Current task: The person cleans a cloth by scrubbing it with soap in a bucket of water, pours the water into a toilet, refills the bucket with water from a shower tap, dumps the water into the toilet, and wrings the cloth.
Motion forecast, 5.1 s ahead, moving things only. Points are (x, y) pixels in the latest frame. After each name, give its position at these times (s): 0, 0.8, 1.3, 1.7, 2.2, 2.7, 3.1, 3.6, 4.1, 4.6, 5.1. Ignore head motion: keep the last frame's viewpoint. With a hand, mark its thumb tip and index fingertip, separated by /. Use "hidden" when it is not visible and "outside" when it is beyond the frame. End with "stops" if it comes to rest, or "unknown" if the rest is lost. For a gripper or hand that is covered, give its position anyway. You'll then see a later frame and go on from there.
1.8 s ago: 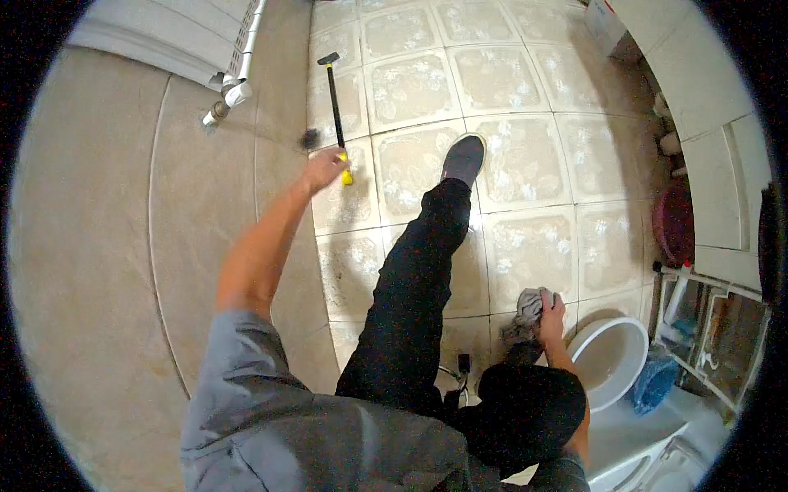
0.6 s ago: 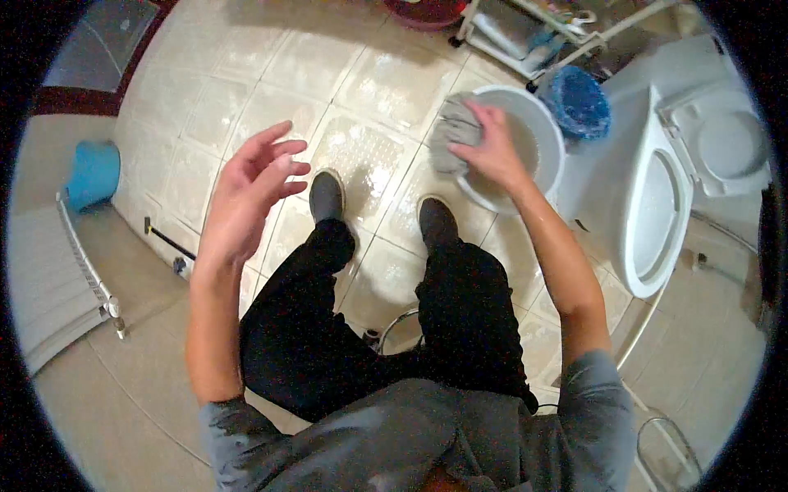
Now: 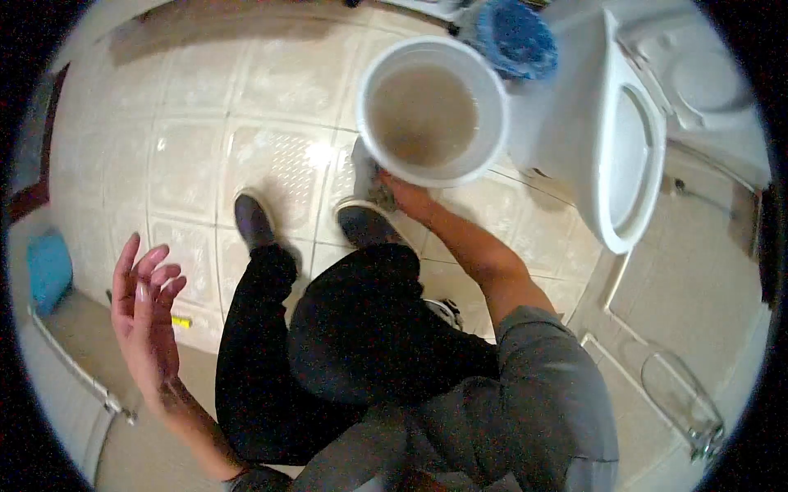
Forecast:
grey cloth: (368, 176) (499, 178) (527, 239) (494, 255) (504, 273) (528, 239) (478, 189) (478, 189) (442, 137) (466, 141) (471, 150)
left hand: (144, 278)/(139, 237) (201, 222)/(195, 190) (236, 220)/(231, 193) (238, 238)/(228, 207) (442, 431)/(408, 362) (481, 297)/(447, 208) (494, 202)/(461, 137) (388, 48)/(528, 81) (398, 137)/(419, 145) (432, 127)/(439, 133) (454, 107)/(464, 115)
right hand: (386, 182)/(387, 170) (493, 184)/(510, 165) (533, 239)/(544, 229) (481, 270)/(485, 252) (499, 276)/(512, 256) (529, 241)/(540, 222) (519, 185)/(531, 143) (577, 105)/(538, 98) (457, 124)/(472, 96) (439, 156)/(445, 147) (480, 102)/(474, 118)

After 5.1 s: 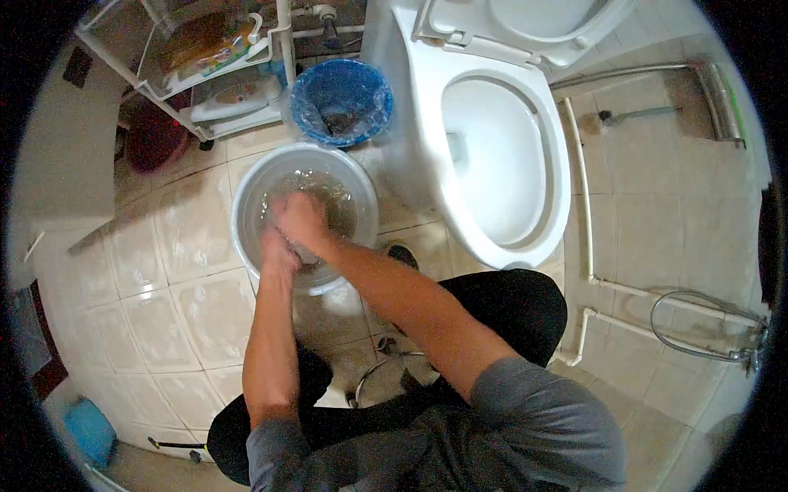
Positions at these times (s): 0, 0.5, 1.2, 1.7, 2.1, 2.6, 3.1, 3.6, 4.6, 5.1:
grey cloth: (295, 241) (293, 229) (295, 226) (296, 224) (269, 249) (284, 235) (284, 226) (283, 242) (295, 222) (272, 255)
left hand: (272, 210)/(290, 205) (264, 221)/(294, 222) (266, 221)/(285, 214) (261, 230)/(271, 231) (259, 222)/(287, 223) (274, 217)/(288, 212) (272, 234)/(274, 237) (253, 221)/(283, 217) (266, 233)/(270, 243) (260, 216)/(282, 214)
right hand: (272, 204)/(283, 214) (303, 228)/(310, 207) (250, 237)/(268, 237) (310, 212)/(316, 200) (255, 265)/(259, 258) (275, 215)/(285, 212) (315, 224)/(317, 213) (277, 240)/(289, 228) (316, 212)/(326, 189) (257, 253)/(266, 248)

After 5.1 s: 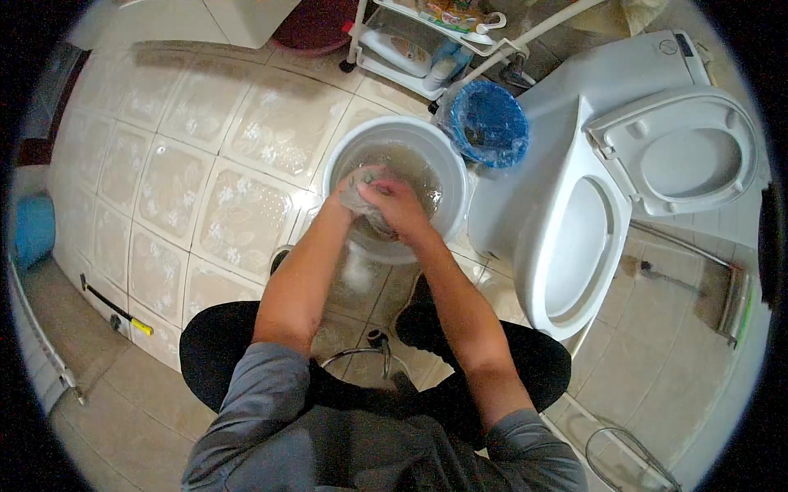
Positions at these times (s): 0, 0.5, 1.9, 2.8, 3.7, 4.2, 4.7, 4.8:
grey cloth: (366, 199) (390, 190) (434, 152) (456, 165) (440, 190) (433, 198) (410, 184) (406, 182)
left hand: (373, 161)/(388, 173) (381, 173)/(395, 178) (425, 199)/(411, 131) (441, 140)/(439, 132) (452, 156)/(426, 138) (442, 150)/(433, 153) (415, 158)/(380, 140) (415, 161)/(389, 146)
right hand: (364, 189)/(366, 190) (403, 163)/(409, 171) (466, 141)/(466, 121) (484, 159)/(445, 151) (415, 208)/(415, 181) (438, 178)/(420, 173) (435, 178)/(434, 172) (431, 179)/(429, 170)

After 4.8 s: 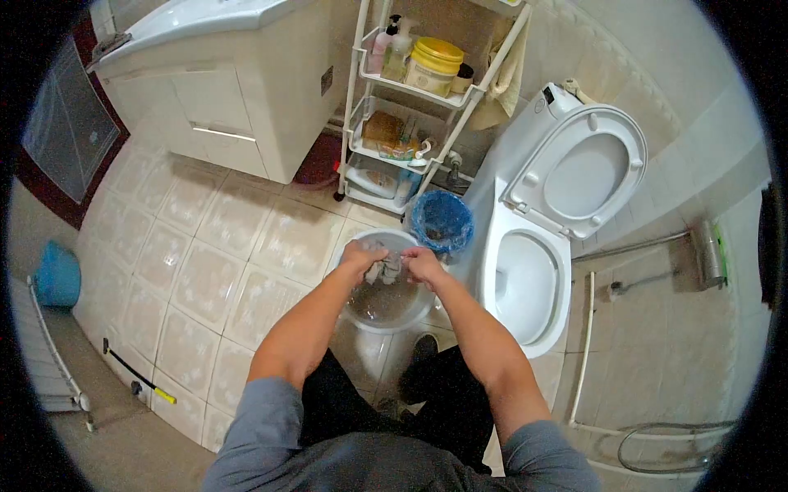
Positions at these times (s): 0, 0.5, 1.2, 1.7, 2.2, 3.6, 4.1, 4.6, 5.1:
grey cloth: (385, 266) (372, 282) (371, 285) (372, 281) (366, 284) (370, 275) (377, 270) (379, 270) (385, 265)
yellow soap bar: hidden hidden hidden hidden (456, 59) (379, 260) (380, 257) (400, 265) (397, 273)
left hand: (387, 249)/(372, 246) (376, 273)/(373, 267) (371, 272)/(371, 275) (373, 267)/(367, 269) (365, 260)/(375, 266) (369, 267)/(374, 265) (370, 269)/(381, 269) (369, 262)/(379, 259) (376, 251)/(379, 254)
right hand: (400, 261)/(399, 256) (450, 76)/(454, 78) (442, 43)/(448, 40) (448, 46)/(442, 42) (468, 56)/(464, 38) (376, 265)/(383, 254) (375, 261)/(383, 251) (402, 251)/(398, 247) (400, 249)/(393, 242)

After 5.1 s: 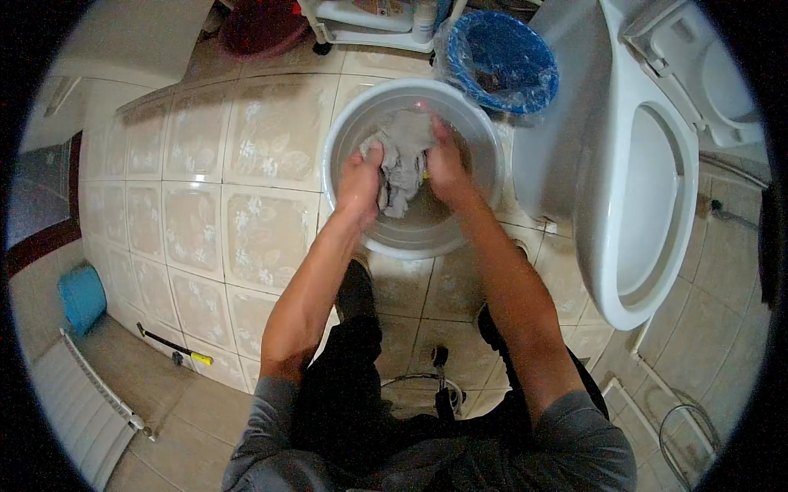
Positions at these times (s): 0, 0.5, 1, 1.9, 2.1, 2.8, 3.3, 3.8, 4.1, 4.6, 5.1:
grey cloth: (401, 157) (382, 158) (380, 158) (389, 179) (391, 185) (396, 178) (399, 216) (377, 160) (379, 171) (370, 152) (387, 184)
yellow soap bar: (426, 167) (403, 120) (441, 177) (399, 135) (397, 134) (415, 149) (384, 153) (396, 189) (399, 180) (387, 157) (381, 157)
left hand: (379, 137)/(388, 138) (369, 139)/(381, 130) (344, 124)/(382, 114) (380, 156)/(406, 152) (378, 155)/(411, 152) (377, 143)/(406, 150) (374, 159)/(391, 157) (375, 146)/(377, 145) (366, 146)/(374, 146) (367, 150)/(384, 146) (375, 162)/(391, 154)
right hand: (426, 124)/(411, 110) (396, 131)/(409, 105) (443, 147)/(422, 148) (392, 148)/(408, 119) (396, 149)/(406, 122) (409, 153)/(419, 125) (386, 157)/(397, 128) (387, 207)/(403, 149) (405, 200)/(403, 157) (382, 164)/(404, 127) (384, 165)/(397, 126)

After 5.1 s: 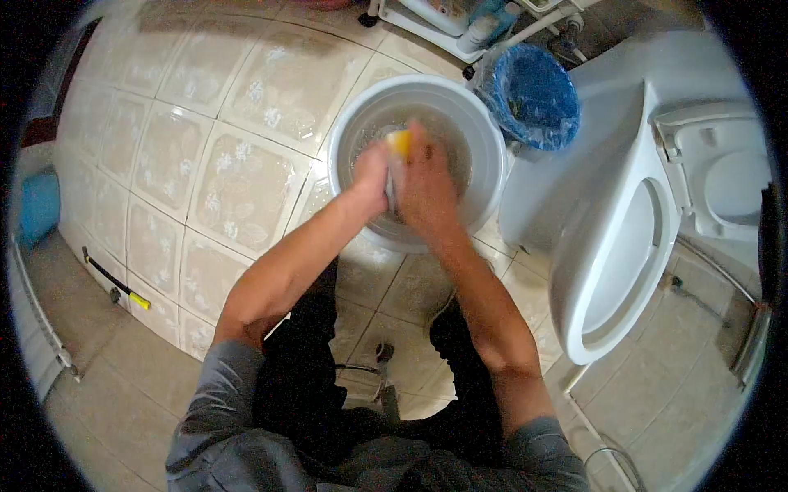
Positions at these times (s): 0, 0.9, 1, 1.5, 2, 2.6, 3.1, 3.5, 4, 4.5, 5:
grey cloth: (390, 172) (387, 141) (382, 157) (402, 187) (393, 180) (409, 159) (408, 155) (392, 169) (400, 158) (411, 163) (407, 180)
yellow soap bar: (400, 144) (394, 155) (387, 165) hidden hidden hidden hidden hidden hidden hidden hidden
left hand: (388, 147)/(403, 145) (373, 132)/(398, 136) (369, 134)/(398, 138) (388, 143)/(421, 153) (382, 133)/(411, 138) (401, 144)/(411, 137) (394, 138)/(416, 137) (401, 147)/(412, 147) (401, 132)/(410, 127) (392, 150)/(403, 149) (407, 157)/(418, 156)
right hand: (402, 152)/(426, 121) (387, 166)/(413, 130) (388, 178)/(406, 141) unknown

